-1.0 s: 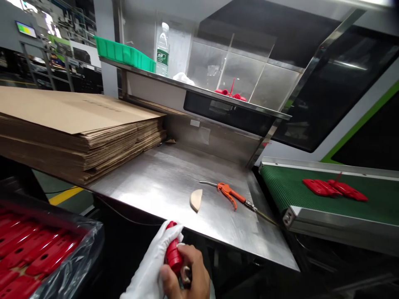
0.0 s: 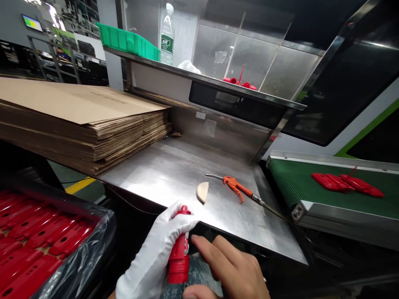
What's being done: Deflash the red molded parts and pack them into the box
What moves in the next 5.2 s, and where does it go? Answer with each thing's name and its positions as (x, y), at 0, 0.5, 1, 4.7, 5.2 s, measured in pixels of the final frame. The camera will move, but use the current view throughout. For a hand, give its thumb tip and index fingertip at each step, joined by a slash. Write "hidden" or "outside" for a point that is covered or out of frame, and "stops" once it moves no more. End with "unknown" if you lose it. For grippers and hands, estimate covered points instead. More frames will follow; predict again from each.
red molded plastic housing: (180, 248) (185, 253) (189, 257) hidden (181, 228)
slim deburring knife: hidden (201, 260) (204, 263) hidden (224, 194)

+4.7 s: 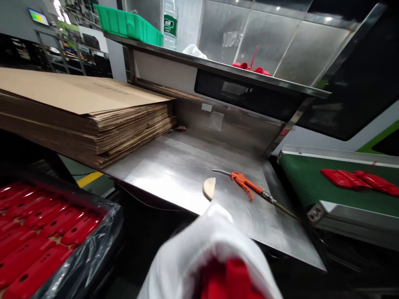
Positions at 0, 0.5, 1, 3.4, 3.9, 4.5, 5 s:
red molded plastic housing: hidden (187, 228) (177, 220) hidden (184, 240) (191, 236) (189, 215)
slim deburring knife: hidden (232, 191) (240, 199) stops
beige half-round pad: (209, 188) (209, 188) (209, 188) hidden hidden (226, 210) (206, 171)

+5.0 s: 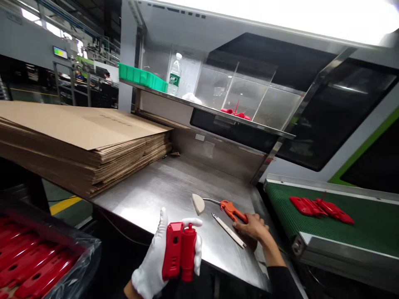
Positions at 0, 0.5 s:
red molded plastic housing: (180, 251) (162, 237)
orange air blow gun: (232, 211) (239, 220)
left hand: (171, 212)/(200, 221) (160, 202)/(182, 204)
right hand: (238, 222)/(246, 219) (250, 246)/(251, 220)

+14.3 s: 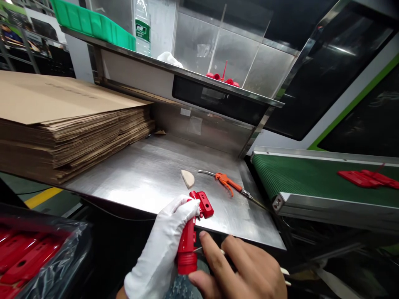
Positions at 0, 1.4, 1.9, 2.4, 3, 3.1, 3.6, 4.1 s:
red molded plastic housing: (187, 241) hidden hidden (196, 251) (198, 246) stops
slim deburring knife: (215, 252) (214, 250) (218, 261) (217, 263) (212, 259) (216, 258) stops
right hand: (190, 278)/(203, 235) (202, 284)/(210, 229) (200, 298)/(214, 239) (198, 293)/(211, 243) (200, 287)/(208, 241) (201, 285)/(212, 234) (203, 291)/(216, 237) (202, 291)/(214, 238)

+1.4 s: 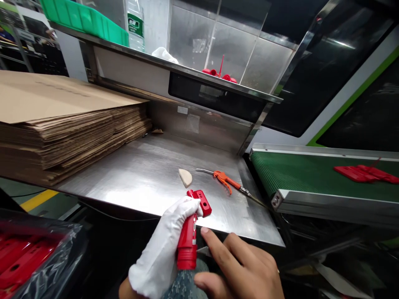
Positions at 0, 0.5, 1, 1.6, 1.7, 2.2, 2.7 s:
slim deburring knife: (209, 252) (213, 263) (212, 265) (207, 261) (211, 260) stops
right hand: (196, 287)/(206, 229) outside/(209, 240) (191, 298)/(205, 244) (195, 291)/(203, 242) (195, 289)/(207, 235) (196, 296)/(211, 238) (196, 296)/(209, 239)

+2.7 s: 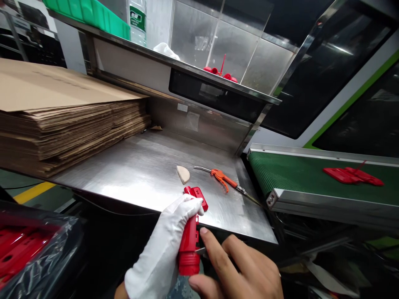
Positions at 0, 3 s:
red molded plastic housing: (190, 241) (178, 217)
slim deburring knife: (207, 251) (196, 246)
left hand: (198, 196)/(197, 201) (185, 184)/(179, 196)
right hand: (190, 283)/(204, 231) (176, 241)/(184, 226)

